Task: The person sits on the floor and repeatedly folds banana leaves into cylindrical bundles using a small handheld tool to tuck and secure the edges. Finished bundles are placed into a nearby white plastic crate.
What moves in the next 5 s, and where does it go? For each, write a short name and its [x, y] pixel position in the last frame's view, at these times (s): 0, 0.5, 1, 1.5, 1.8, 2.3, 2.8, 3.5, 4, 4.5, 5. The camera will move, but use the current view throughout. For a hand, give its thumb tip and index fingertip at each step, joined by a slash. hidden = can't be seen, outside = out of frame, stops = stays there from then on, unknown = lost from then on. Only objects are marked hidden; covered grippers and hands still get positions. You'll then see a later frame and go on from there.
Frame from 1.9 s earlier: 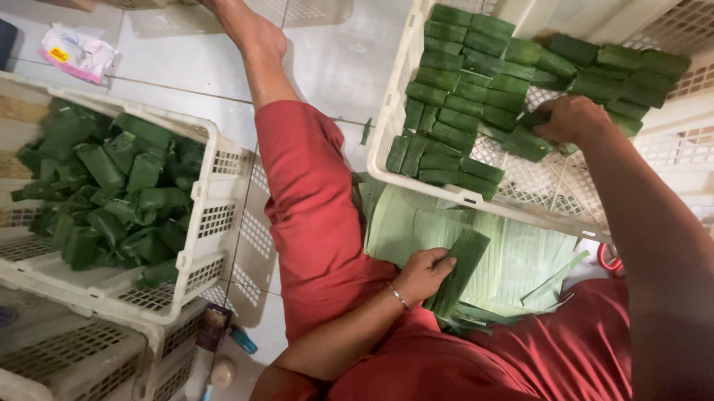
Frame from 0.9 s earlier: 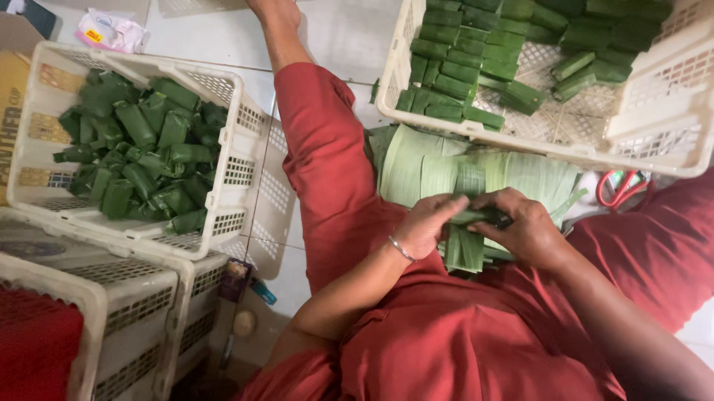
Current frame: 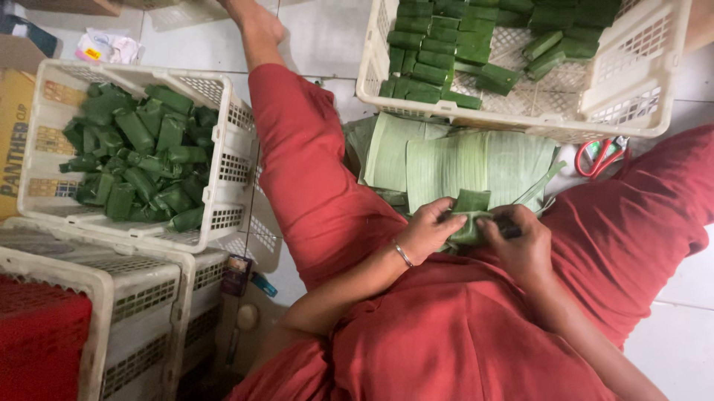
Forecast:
small green leaf-wrapped packet: [469, 226] [454, 231] [456, 219] [464, 171] [467, 180] hidden hidden hidden hidden hidden hidden
narrow dark banana leaf strip: [472, 203] [459, 212] [456, 216] [464, 171] [467, 180] hidden hidden hidden hidden hidden hidden
wide banana leaf wrapper: [446, 167] [446, 167] [446, 167] [446, 167] [449, 173] [459, 196] [452, 193] [455, 214] [456, 232] [459, 238] [461, 239]
small teal stapler: [508, 228] [497, 228] [488, 228] [490, 175] [493, 189] [483, 191] [484, 208] [487, 234] [485, 242] [494, 228] [501, 228]
left hand: [465, 219]/[468, 215] [447, 213]/[454, 209] [465, 222]/[458, 215] [430, 174]/[406, 156] [427, 173]/[419, 163] [451, 192]/[446, 176] [451, 198]/[450, 189] [458, 205]/[453, 190] [452, 205]/[457, 202] [458, 214]/[462, 209] [464, 214]/[464, 212]
right hand: [484, 220]/[495, 213] [463, 241]/[466, 223] [465, 233]/[471, 204] [467, 171]/[472, 160] [472, 176]/[476, 168] [462, 191]/[465, 183] [467, 206]/[463, 190] [467, 210]/[468, 200] [469, 203]/[470, 204] [470, 221]/[473, 213] [478, 219]/[478, 213]

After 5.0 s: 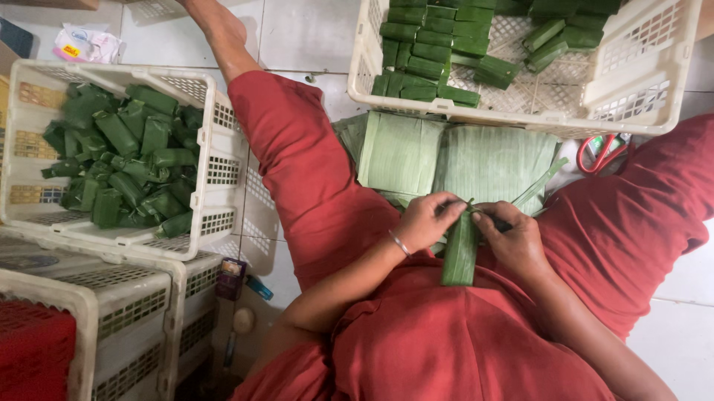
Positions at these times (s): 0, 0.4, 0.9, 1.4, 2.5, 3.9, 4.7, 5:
wide banana leaf wrapper: [460, 245] [460, 242] [435, 241] [433, 251] [460, 200] [455, 254] [454, 262] [462, 242]
small teal stapler: [500, 225] [504, 216] [478, 230] [475, 233] [512, 221] [494, 244] stops
left hand: [463, 211]/[463, 208] [459, 200]/[469, 210] [450, 206]/[452, 212] [460, 222]/[456, 219] [436, 183]/[458, 171] [449, 230]/[451, 221] [463, 240]/[450, 240] [453, 210]/[461, 220]
right hand: [477, 217]/[477, 210] [482, 207]/[481, 208] [468, 235]/[474, 207] [461, 254]/[469, 214] [491, 215]/[495, 191] [469, 240]/[468, 230] [470, 240]/[474, 230] [481, 221]/[478, 219]

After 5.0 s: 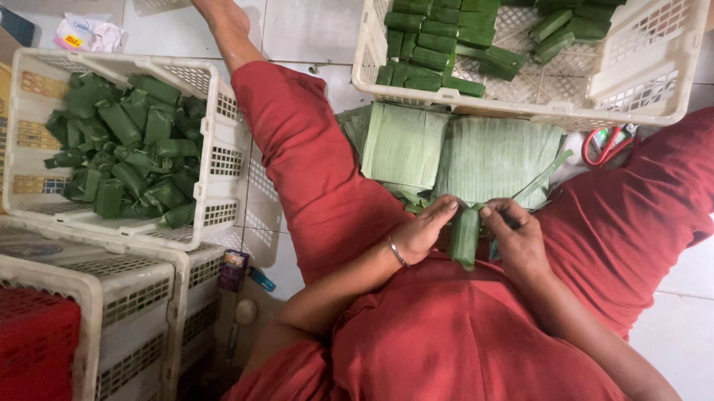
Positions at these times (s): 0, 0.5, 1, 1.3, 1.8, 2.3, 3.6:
wide banana leaf wrapper: [465, 235] [441, 230] [449, 233] [452, 231] [245, 155] hidden hidden
small teal stapler: [496, 236] [488, 219] [469, 235] [464, 233] [456, 198] [395, 189] [490, 199]
narrow banana leaf strip: hidden [405, 147] [405, 147] [405, 147] [405, 147] [404, 144] [459, 180]
left hand: [456, 203]/[463, 213] [444, 203]/[449, 206] [452, 217]/[453, 214] [453, 221]/[452, 219] [245, 170]/[258, 153] [334, 172]/[341, 166] [446, 176]/[447, 170]
right hand: [484, 214]/[481, 213] [476, 224]/[484, 194] [458, 247]/[470, 218] [457, 245]/[470, 228] [441, 195]/[451, 181] [394, 184]/[398, 174] [473, 197]/[482, 174]

